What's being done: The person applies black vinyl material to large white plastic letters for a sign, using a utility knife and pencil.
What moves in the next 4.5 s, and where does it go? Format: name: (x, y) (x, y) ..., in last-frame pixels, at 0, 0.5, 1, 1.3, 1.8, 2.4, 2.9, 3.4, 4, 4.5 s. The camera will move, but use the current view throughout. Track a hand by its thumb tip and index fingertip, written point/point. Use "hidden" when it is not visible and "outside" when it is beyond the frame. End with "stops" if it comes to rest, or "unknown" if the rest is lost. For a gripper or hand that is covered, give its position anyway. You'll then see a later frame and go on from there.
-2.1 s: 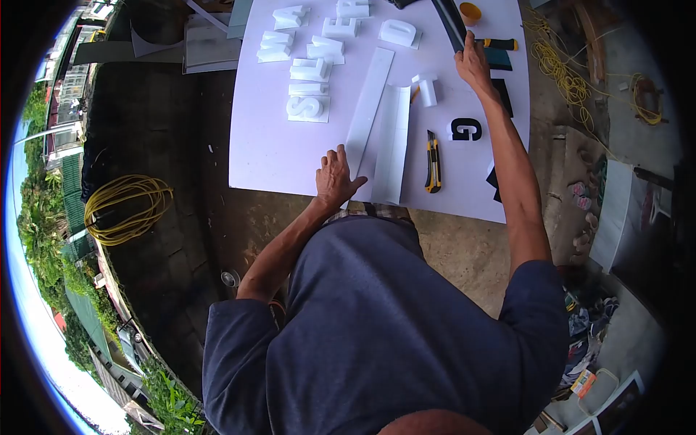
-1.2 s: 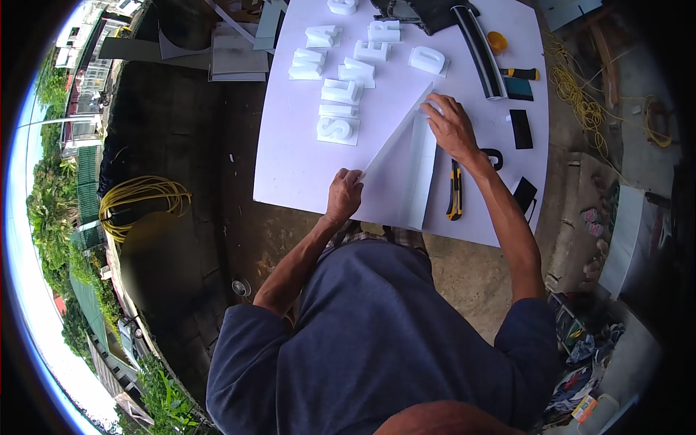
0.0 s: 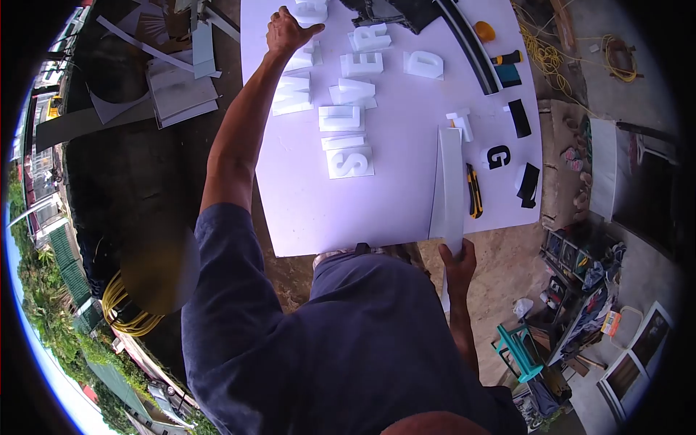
long white plastic strip: (454, 212) (441, 226) (416, 165) (417, 160) (414, 158) (426, 162) (421, 180) stops
vinyl piece with white gridded backing: (438, 190) (438, 190) (438, 190) (438, 190) (438, 190) (438, 190) (456, 179) (456, 184) (420, 198) (415, 203)
white plastic letter G: (310, 11) (311, 33) (312, 64) (313, 90) (388, 228) (386, 230) (377, 235) (374, 246) (381, 234) (373, 224)
left hand: (323, 30)/(282, 10) (332, 20)/(298, 6) (313, 26)/(285, 13) (335, 106)/(295, 71) (400, 237)/(371, 204) (396, 238)/(373, 208) (392, 248)/(367, 211) (391, 262)/(367, 221) (389, 248)/(379, 209) (380, 238)/(367, 199)
right hand: (443, 245)/(455, 237) (428, 257)/(449, 250) (404, 194)/(427, 184) (405, 189)/(431, 178) (401, 177)/(424, 158) (424, 181)/(437, 170) (454, 180)/(465, 171) (469, 185)/(472, 183) (419, 210)/(421, 205) (416, 214)/(418, 210)

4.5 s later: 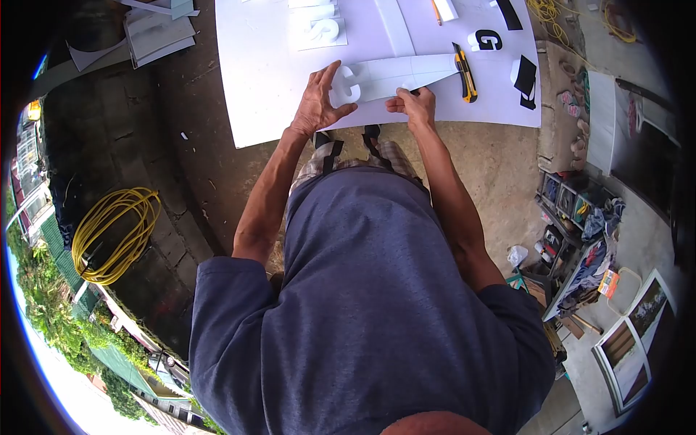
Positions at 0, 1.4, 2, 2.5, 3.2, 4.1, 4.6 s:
left hand: (355, 108)/(338, 63) (342, 108)/(332, 78) (341, 107)/(332, 78) (333, 108)/(330, 79) (337, 104)/(335, 78) (339, 84)/(325, 71) (345, 90)/(330, 77)
right hand: (397, 88)/(401, 87) (349, 89)/(358, 87) stops

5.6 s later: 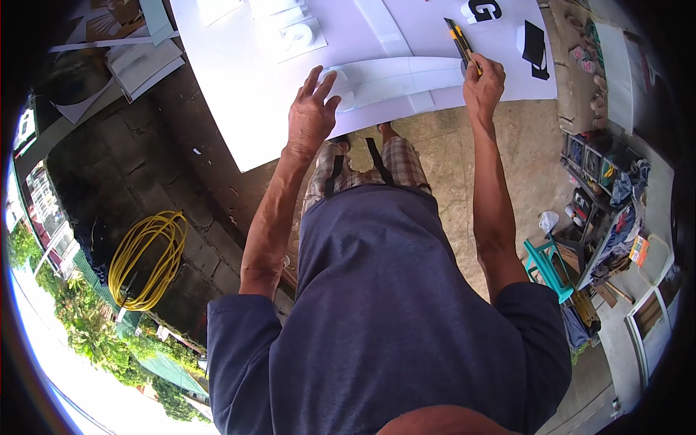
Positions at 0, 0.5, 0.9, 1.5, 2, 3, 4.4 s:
white plastic letter G: (336, 86) (336, 86) (336, 86) (336, 86) (336, 86) (336, 86) (402, 12)
yellow pencil: hidden hidden hidden (375, 95) (368, 93) (373, 94) outside
right hand: (471, 63)/(472, 54) (442, 23)/(446, 17) outside (384, 100)/(382, 90) (375, 99)/(374, 91) (381, 99)/(382, 95) (396, 27)/outside

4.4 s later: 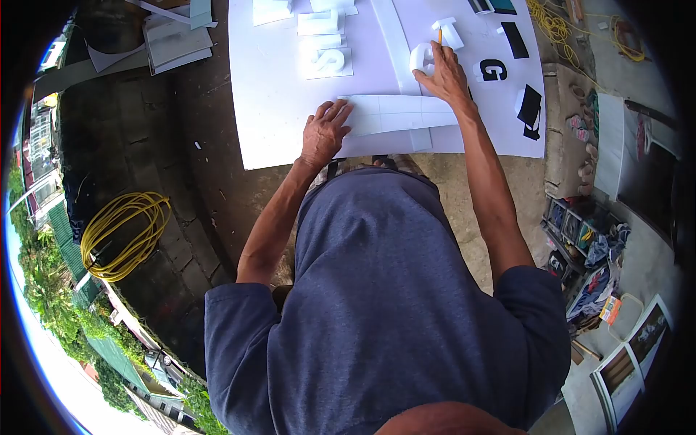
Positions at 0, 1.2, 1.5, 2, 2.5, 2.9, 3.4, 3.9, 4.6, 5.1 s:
yellow pencil: (440, 39) (443, 59) stops
right hand: (415, 73)/(432, 43) (465, 118)/(479, 109) (464, 117)/(478, 106) (464, 119)/(477, 108) (464, 118)/(477, 107) (463, 118)/(476, 107) (464, 118)/(477, 107) (464, 118)/(476, 108) (464, 118)/(476, 108) (471, 109)/(477, 102)

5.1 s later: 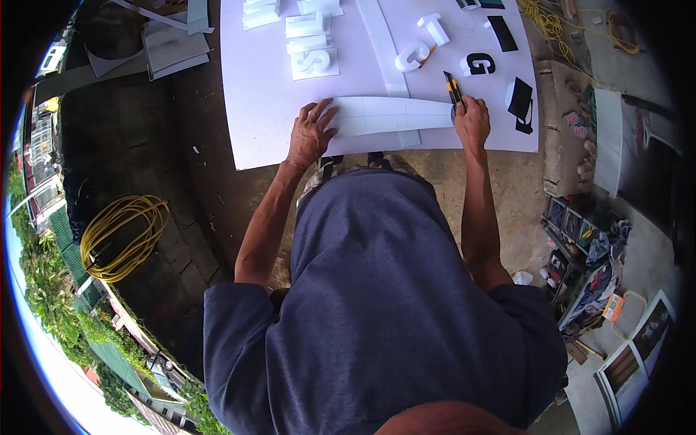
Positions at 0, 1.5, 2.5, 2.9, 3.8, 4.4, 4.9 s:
long white plastic strip: (390, 60) (384, 46) (379, 75) (372, 93) (442, 83) (435, 39) (429, 64)
vinyl piece with white gridded backing: (389, 114) (340, 122) (388, 103) (399, 103) (214, 120) (316, 130) (359, 108)
left hand: (334, 131)/(338, 109) (286, 151)/(286, 126) (340, 128)/(342, 104) (349, 123)/(351, 96) (253, 171)/(254, 170) (362, 130)/(363, 132) (405, 134)/(399, 135)
right hand: (459, 104)/(465, 97) (405, 142)/(418, 126) (395, 169)/(404, 143) (382, 187)/(395, 159) (420, 188)/(415, 175) (445, 151)/(439, 137) (450, 151)/(444, 139)

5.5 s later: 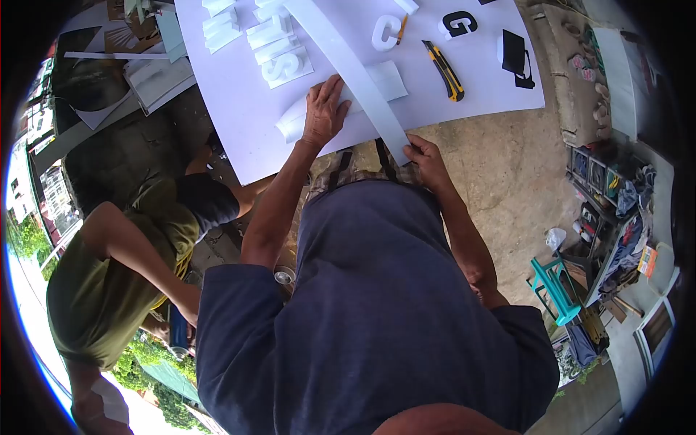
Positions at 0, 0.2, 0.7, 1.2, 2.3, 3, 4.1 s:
long white plastic strip: (350, 67) (353, 76) (356, 83) (359, 88) (359, 85) stops
left hand: (348, 104)/(345, 80) (346, 103)/(340, 76) (359, 107)/(350, 79) stops
right hand: (404, 147)/(398, 137) (391, 153)/(388, 146) (391, 154)/(389, 148) (393, 150)/(392, 144) (390, 150)/(387, 150) stops

